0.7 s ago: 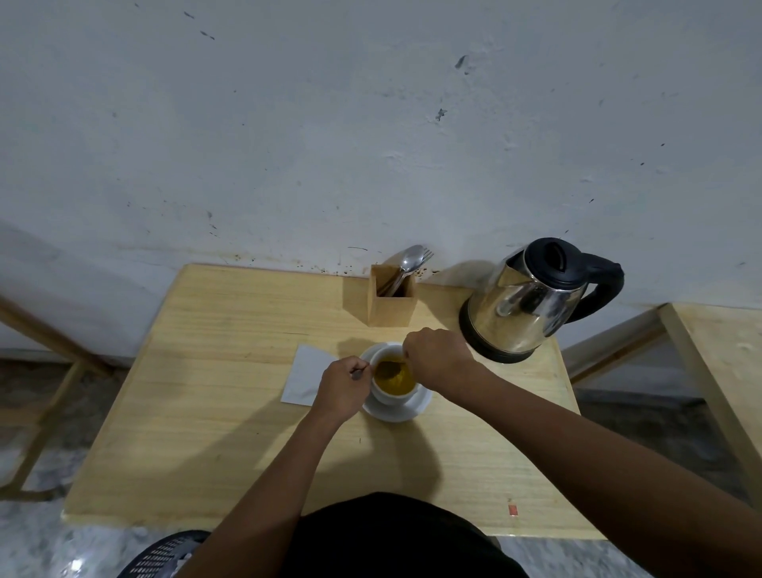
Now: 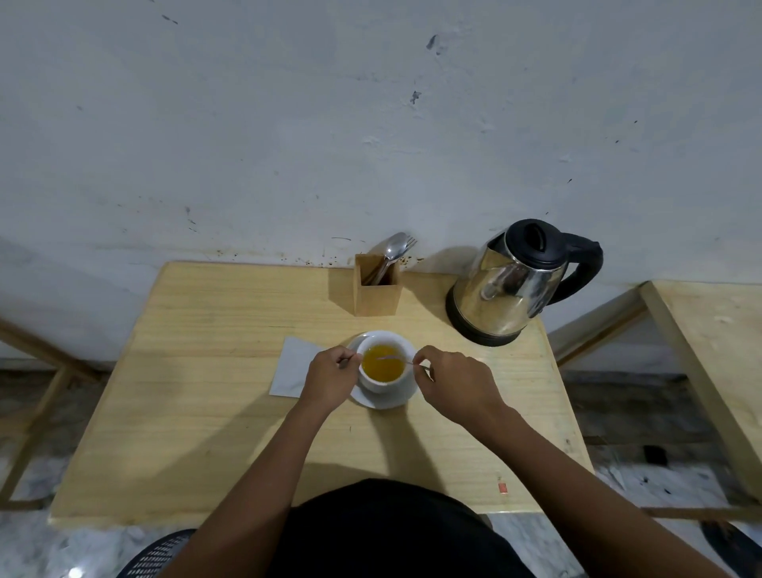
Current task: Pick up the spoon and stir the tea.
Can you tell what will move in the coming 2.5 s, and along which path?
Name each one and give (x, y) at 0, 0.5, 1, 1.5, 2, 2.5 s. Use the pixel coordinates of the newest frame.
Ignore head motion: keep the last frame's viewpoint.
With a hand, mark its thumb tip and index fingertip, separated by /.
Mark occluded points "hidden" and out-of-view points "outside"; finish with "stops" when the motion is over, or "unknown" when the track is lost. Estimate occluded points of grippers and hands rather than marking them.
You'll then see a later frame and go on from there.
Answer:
metal spoon: (401, 359) (416, 355) (420, 353) (419, 358) (428, 366) (447, 366)
right hand: (419, 361)/(416, 357) (435, 374)/(431, 368) (439, 374)/(435, 368) (437, 379)/(434, 372) (453, 397)/(436, 403) (458, 389)/(447, 394)

